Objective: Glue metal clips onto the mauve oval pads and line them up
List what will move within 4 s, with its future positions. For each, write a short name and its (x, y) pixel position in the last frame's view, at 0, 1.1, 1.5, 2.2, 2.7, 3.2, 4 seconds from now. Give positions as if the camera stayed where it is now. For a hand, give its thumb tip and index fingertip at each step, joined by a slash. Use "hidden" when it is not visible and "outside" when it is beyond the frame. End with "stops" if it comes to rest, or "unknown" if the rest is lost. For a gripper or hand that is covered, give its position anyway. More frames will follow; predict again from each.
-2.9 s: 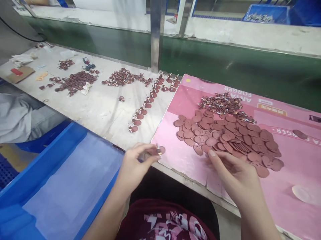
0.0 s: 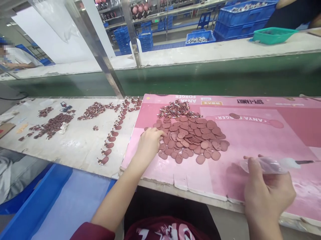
clear glue bottle with needle tip: hidden (219, 170) (189, 164) (183, 162) stops
left hand: (159, 137)/(166, 138) (163, 167)/(165, 160) (163, 169)/(161, 159) stops

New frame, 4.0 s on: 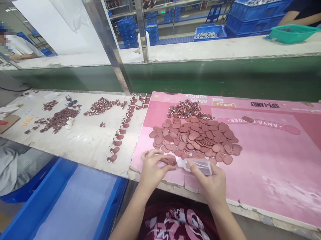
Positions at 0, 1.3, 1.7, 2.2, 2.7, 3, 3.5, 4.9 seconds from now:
clear glue bottle with needle tip: (196, 166) (199, 167) (198, 167) (238, 160) (275, 166) stops
left hand: (175, 168)/(172, 160) (174, 169)/(172, 160) (173, 167)/(172, 159) (173, 166)/(172, 160) (171, 167)/(170, 161) (170, 164)/(170, 159) stops
right hand: (188, 161)/(188, 163) (191, 162)/(189, 164) (190, 163)/(189, 165) (228, 162)/(246, 159) (261, 161)/(319, 161) (212, 120)/(210, 123) (202, 120)/(193, 118) (169, 163)/(166, 163)

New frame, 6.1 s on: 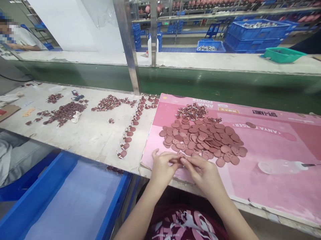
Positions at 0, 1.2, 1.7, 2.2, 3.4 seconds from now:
mauve oval pad: (177, 161) (175, 160) (174, 160) (176, 162) (148, 111)
small metal clip: (181, 157) (179, 156) (178, 156) (180, 162) (144, 108)
left hand: (180, 162)/(185, 159) (178, 161)/(184, 161) (181, 161)/(182, 159) (187, 169)/(179, 158) (171, 161)/(167, 152)
right hand: (183, 157)/(179, 164) (180, 156)/(179, 166) (180, 157)/(177, 156) (181, 160)/(178, 162) (145, 109)/(148, 108)

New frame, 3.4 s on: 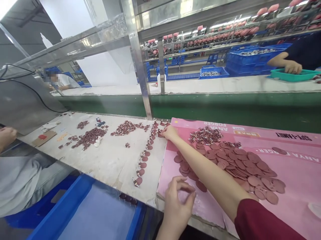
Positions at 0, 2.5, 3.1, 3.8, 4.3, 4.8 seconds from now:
clear glue bottle with needle tip: (315, 209) hidden (252, 207) (237, 203) stops
left hand: (191, 193)/(186, 181) (200, 188)/(205, 179) (207, 201)/(208, 189) stops

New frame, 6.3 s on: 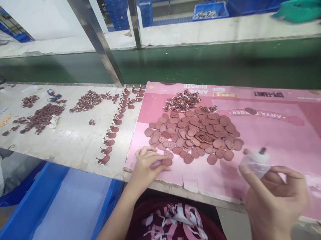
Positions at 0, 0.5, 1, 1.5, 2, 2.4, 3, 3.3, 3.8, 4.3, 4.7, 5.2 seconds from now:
clear glue bottle with needle tip: (256, 164) (273, 166) stops
mauve oval pad: (167, 162) (165, 161) (162, 167) (165, 169) (171, 167) (170, 167) (168, 168) stops
small metal clip: hidden hidden hidden hidden (180, 165) (175, 166) (173, 166) stops
left hand: (169, 168)/(169, 159) (165, 165)/(167, 156) (163, 171)/(164, 163) (167, 174)/(168, 165) (173, 172)/(174, 163) (171, 169)/(176, 163) (169, 167)/(175, 164) (168, 169)/(174, 164) (163, 170)/(174, 165) (163, 171)/(174, 167) (167, 170)/(174, 169) (167, 172)/(175, 166)

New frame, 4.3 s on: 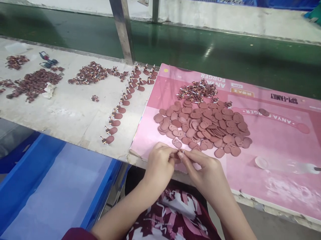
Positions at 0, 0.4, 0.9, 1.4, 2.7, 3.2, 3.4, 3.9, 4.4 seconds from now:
clear glue bottle with needle tip: (286, 165) (286, 165) (286, 165) (286, 165) (286, 165) (286, 165) (286, 165) (296, 166) outside
mauve oval pad: (176, 155) (175, 155) (176, 155) (176, 154) (138, 94) stops
small metal clip: (181, 152) (180, 152) (181, 153) (181, 155) (135, 91) stops
left hand: (169, 157)/(182, 155) (172, 157)/(181, 157) (173, 158)/(182, 154) (185, 163)/(182, 151) (149, 136)/(156, 133) (150, 133)/(153, 129) (157, 118)/(160, 114) (179, 105)/(178, 102) (185, 110)/(189, 107)
right hand: (182, 153)/(177, 161) (181, 153)/(175, 157) (181, 153)/(176, 157) (188, 150)/(185, 151) (141, 92)/(140, 94) (190, 106)/(189, 101) unknown

